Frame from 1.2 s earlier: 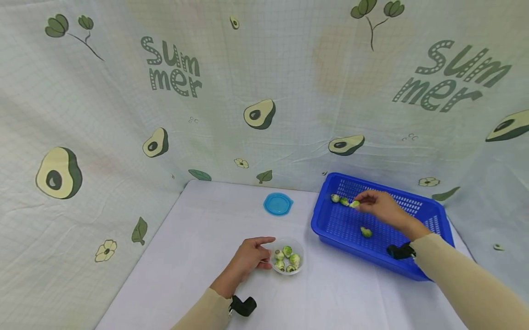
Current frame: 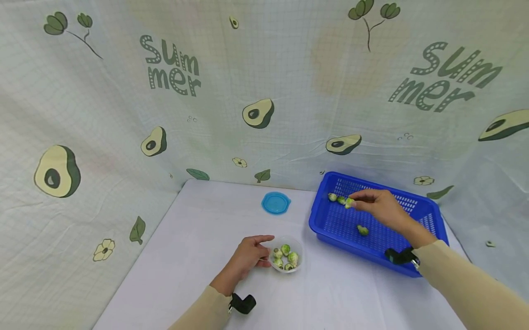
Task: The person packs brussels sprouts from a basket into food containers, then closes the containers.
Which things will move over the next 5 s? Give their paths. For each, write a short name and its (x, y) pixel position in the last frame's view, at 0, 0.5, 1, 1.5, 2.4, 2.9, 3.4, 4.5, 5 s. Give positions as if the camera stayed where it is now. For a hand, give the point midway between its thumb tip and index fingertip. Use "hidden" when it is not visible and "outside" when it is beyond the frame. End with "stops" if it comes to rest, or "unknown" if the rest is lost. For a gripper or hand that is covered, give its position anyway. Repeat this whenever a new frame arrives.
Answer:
pale green brussels sprout: (350, 203) (343, 206) (335, 213) (325, 221) (303, 241) (295, 248) (290, 250) (290, 252) (285, 257)
right hand: (354, 203) (348, 207) (340, 214) (330, 224) (307, 244) (297, 251) (293, 253) stops

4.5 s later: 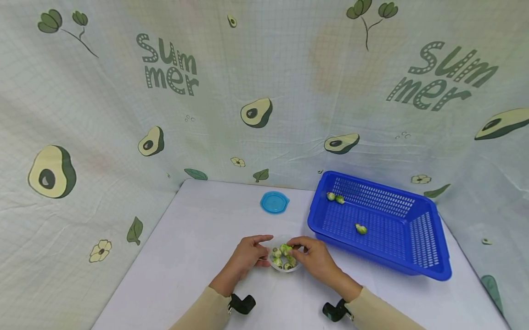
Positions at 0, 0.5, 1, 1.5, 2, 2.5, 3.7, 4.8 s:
right hand: (290, 252) (291, 251) (292, 248) (296, 242) (313, 231) (345, 208) (362, 211) (360, 230)

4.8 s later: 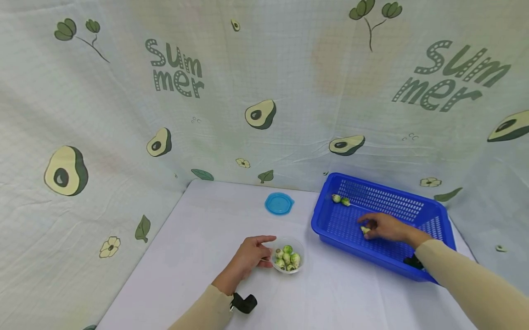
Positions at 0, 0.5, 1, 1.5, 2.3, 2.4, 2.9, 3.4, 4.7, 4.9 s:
yellow-green brussels sprout: (365, 230) (362, 220) (359, 215) (360, 208) (355, 202) (354, 201) (347, 204) (339, 211) (299, 242) (293, 246)
right hand: (366, 233) (366, 225) (364, 216) (362, 209) (360, 201) (360, 201) (353, 205) (345, 211) (305, 245) (297, 248)

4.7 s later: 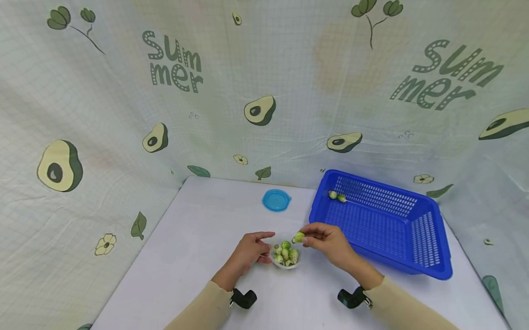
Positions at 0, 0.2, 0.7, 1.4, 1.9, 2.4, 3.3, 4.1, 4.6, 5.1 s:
yellow-green brussels sprout: (298, 237) (292, 241) (284, 245) (279, 253) stops
right hand: (304, 240) (296, 244) (287, 248) (287, 247) (287, 245) (302, 227) (348, 180) (349, 186) (346, 193) (344, 200)

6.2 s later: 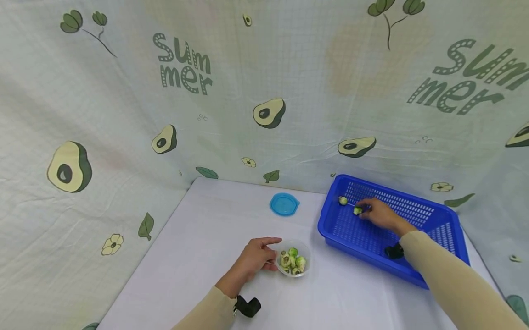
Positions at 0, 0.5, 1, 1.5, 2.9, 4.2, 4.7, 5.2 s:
bright green brussels sprout: (358, 211) (357, 213) (356, 214) (352, 206) (355, 209) (309, 251) (307, 254) (303, 255)
right hand: (362, 214) (362, 216) (359, 218) (357, 208) (361, 211) (313, 257) (310, 259) (307, 260)

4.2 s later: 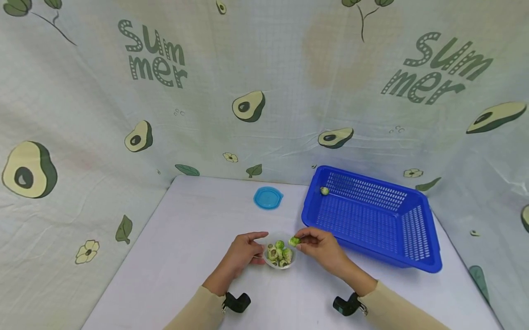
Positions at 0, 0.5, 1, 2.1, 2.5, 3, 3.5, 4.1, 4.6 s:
bright green brussels sprout: (294, 241) (292, 244) (289, 246) (280, 259) stops
right hand: (298, 247) (295, 250) (292, 250) (296, 243) (301, 235) (317, 218) (340, 182) (338, 176) (334, 181)

